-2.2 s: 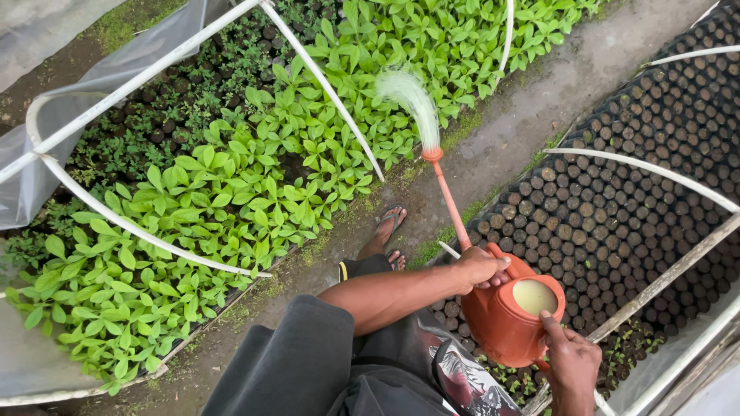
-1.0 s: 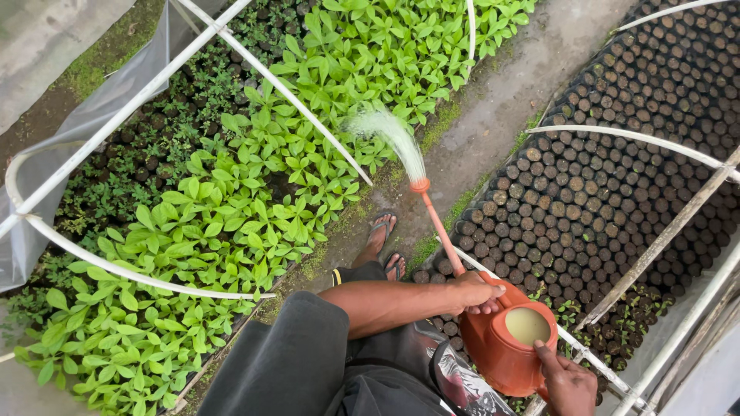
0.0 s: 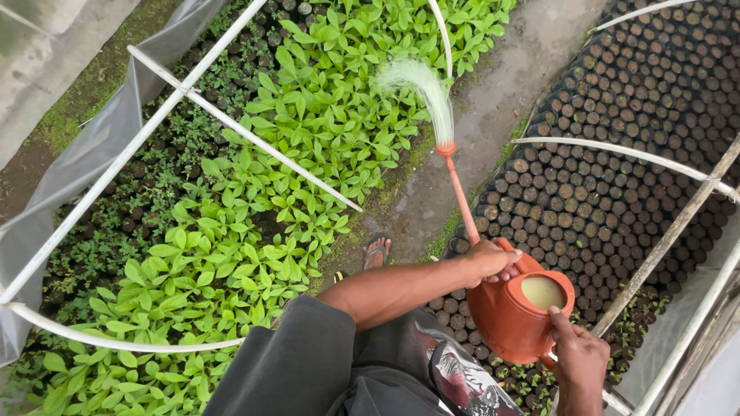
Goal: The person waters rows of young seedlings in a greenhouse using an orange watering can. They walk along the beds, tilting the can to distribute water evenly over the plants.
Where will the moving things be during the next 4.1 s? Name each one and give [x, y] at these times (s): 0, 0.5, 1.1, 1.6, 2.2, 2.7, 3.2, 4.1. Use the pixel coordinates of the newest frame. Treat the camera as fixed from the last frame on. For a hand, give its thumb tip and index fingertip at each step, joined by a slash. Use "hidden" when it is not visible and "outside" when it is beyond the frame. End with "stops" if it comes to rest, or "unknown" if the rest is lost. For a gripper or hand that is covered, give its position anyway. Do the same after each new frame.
orange watering can: [518, 307] [528, 291] [530, 293] [523, 314] [504, 363] [489, 404] outside outside
left hand: [519, 253]/[513, 266] [536, 234]/[529, 249] [540, 234]/[533, 251] [529, 251]/[524, 269] [505, 297]/[501, 313] [492, 334]/[488, 347] [465, 366]/[462, 378] [457, 390]/[452, 402]
right hand: [555, 309]/[552, 328] [570, 291]/[565, 310] [572, 292]/[569, 313] [564, 312]/[563, 334] [541, 368]/[539, 387] [525, 412]/outside outside outside

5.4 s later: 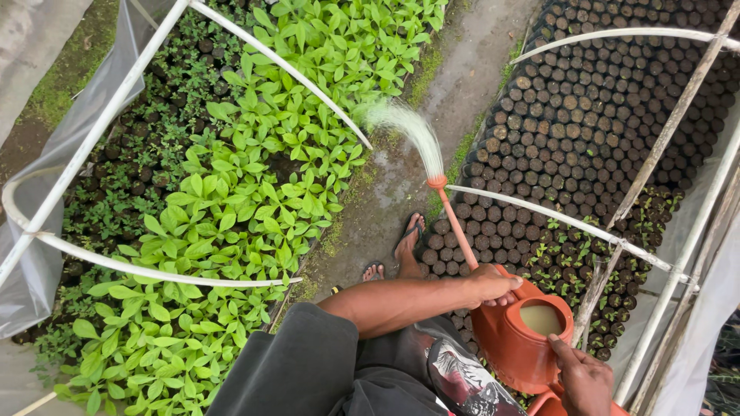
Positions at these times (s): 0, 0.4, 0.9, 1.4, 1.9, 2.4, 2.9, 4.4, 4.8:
orange watering can: [520, 333] [528, 304] [539, 261] [554, 224] [581, 196] [586, 187] [568, 220] [358, 104] [326, 84]
left hand: [520, 280]/[512, 292] [529, 251]/[523, 266] [540, 209]/[534, 223] [559, 170]/[553, 187] [590, 140]/[582, 159] [596, 130]/[591, 148] [567, 162]/[560, 179] [369, 121]/[375, 128] [331, 142]/[343, 146]
right hand: [555, 341]/[557, 359] [564, 304]/[564, 328] [575, 254]/[578, 277] [595, 210]/[598, 232] [631, 176]/[630, 195] [636, 167]/[636, 184] [607, 206]/[610, 225] [358, 77]/[371, 88] [313, 59]/[331, 69]

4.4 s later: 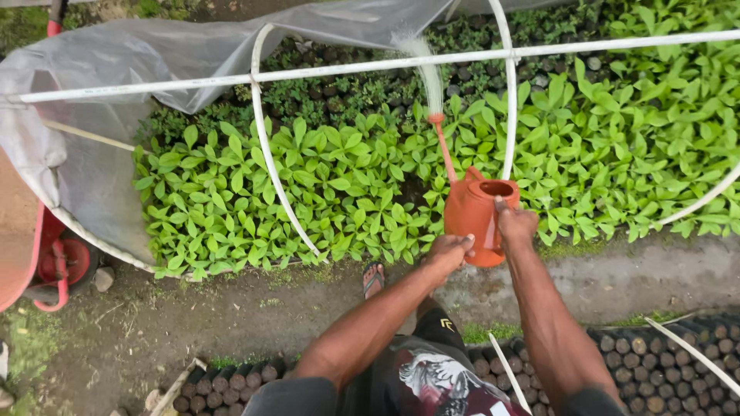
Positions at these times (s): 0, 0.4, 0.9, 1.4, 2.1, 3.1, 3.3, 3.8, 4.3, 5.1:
orange watering can: [478, 216] [472, 173] [460, 161] [440, 175] [413, 161] [392, 156] [396, 171] [395, 210] [426, 229] [498, 235]
left hand: [472, 238]/[471, 246] [428, 222]/[434, 234] [418, 217]/[424, 229] [417, 211]/[423, 222] [390, 214]/[397, 221] [371, 209]/[378, 215] [372, 212]/[381, 218] [378, 222]/[378, 223] [413, 231]/[414, 236] [484, 246]/[480, 248]
right hand: [498, 198]/[500, 214] [480, 149]/[487, 167] [463, 135]/[473, 152] [439, 150]/[449, 165] [412, 133]/[420, 145] [389, 126]/[399, 139] [394, 144]/[400, 155] [400, 184]/[406, 198] [434, 200]/[435, 216] [519, 208]/[515, 218]

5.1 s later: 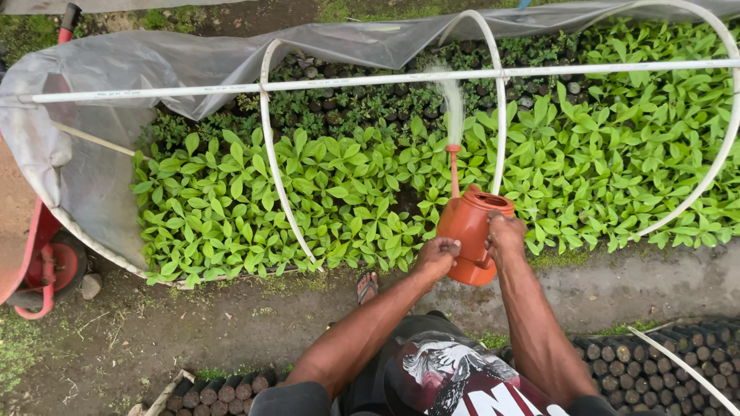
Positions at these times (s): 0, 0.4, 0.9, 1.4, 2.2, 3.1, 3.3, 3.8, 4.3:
orange watering can: [473, 235] [481, 244] [463, 245] [435, 239] [379, 236] [386, 244] [397, 246] [421, 255] [441, 272]
left hand: [460, 245]/[456, 247] [469, 247]/[467, 250] [458, 247]/[456, 249] [431, 242]/[432, 247] [382, 238]/[386, 245] [390, 243]/[395, 251] [399, 244]/[402, 252] [427, 258]/[430, 267] [448, 276]/[447, 283]
right hand: [493, 209]/[489, 218] [501, 218]/[500, 227] [481, 219]/[481, 229] [445, 211]/[448, 223] [381, 210]/[386, 221] [395, 224]/[396, 235] [405, 224]/[406, 236] [436, 234]/[436, 244] [464, 251]/[461, 260]

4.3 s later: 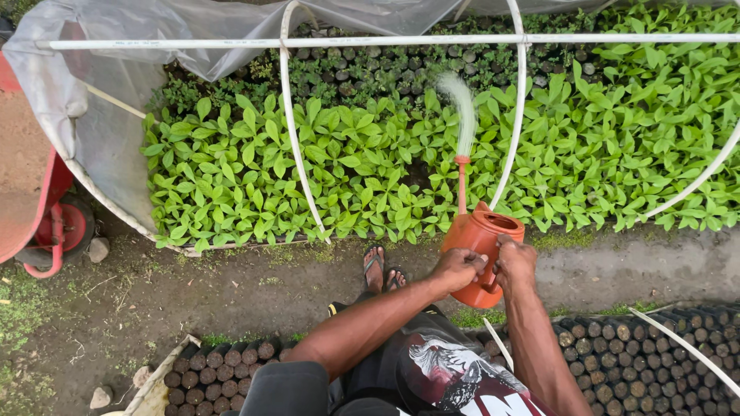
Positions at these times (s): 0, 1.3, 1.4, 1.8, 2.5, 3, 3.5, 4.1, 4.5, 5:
orange watering can: [479, 255] [472, 252] [468, 250] [457, 252] [475, 267] [495, 281] [516, 286] [532, 293] [525, 292] [498, 283]
left hand: [488, 259]/[485, 266] [483, 251]/[483, 261] [481, 251]/[482, 260] [470, 255]/[474, 266] [490, 270]/[490, 280] [506, 285]/[503, 293] [523, 293]/[515, 303] [542, 298]/[533, 304] [533, 291]/[524, 297] [501, 273]/[497, 282]
right hand: [502, 234]/[499, 244] [482, 227]/[483, 238] [478, 226]/[479, 238] [466, 229]/[468, 243] [486, 247]/[486, 259] [510, 260]/[507, 272] [535, 265]/[533, 276] [552, 272]/[551, 284] [543, 270]/[543, 281] [510, 260]/[511, 271]

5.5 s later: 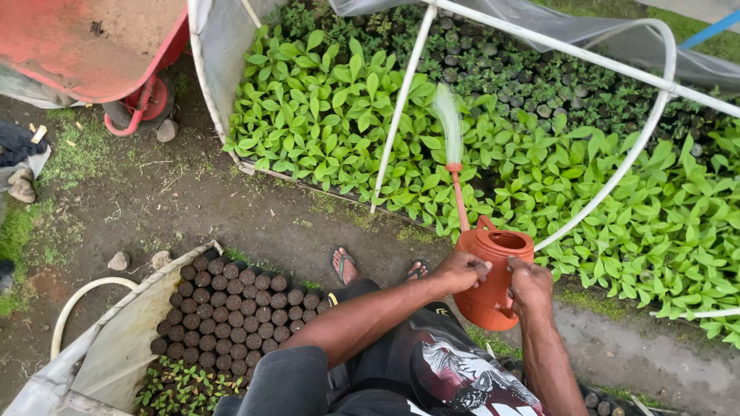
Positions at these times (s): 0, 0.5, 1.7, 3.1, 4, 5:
orange watering can: [493, 276] [472, 244] [381, 147] [325, 159] [333, 159] [368, 160]
left hand: [490, 265]/[485, 272] [425, 235]/[424, 243] [347, 148]/[352, 155] [308, 145]/[314, 151] [320, 149]/[325, 156] [327, 140]/[331, 148]
right hand: [512, 257]/[510, 268] [515, 229]/[511, 241] [391, 116]/[392, 129] [334, 128]/[333, 141] [348, 135]/[346, 146] [394, 136]/[389, 147]

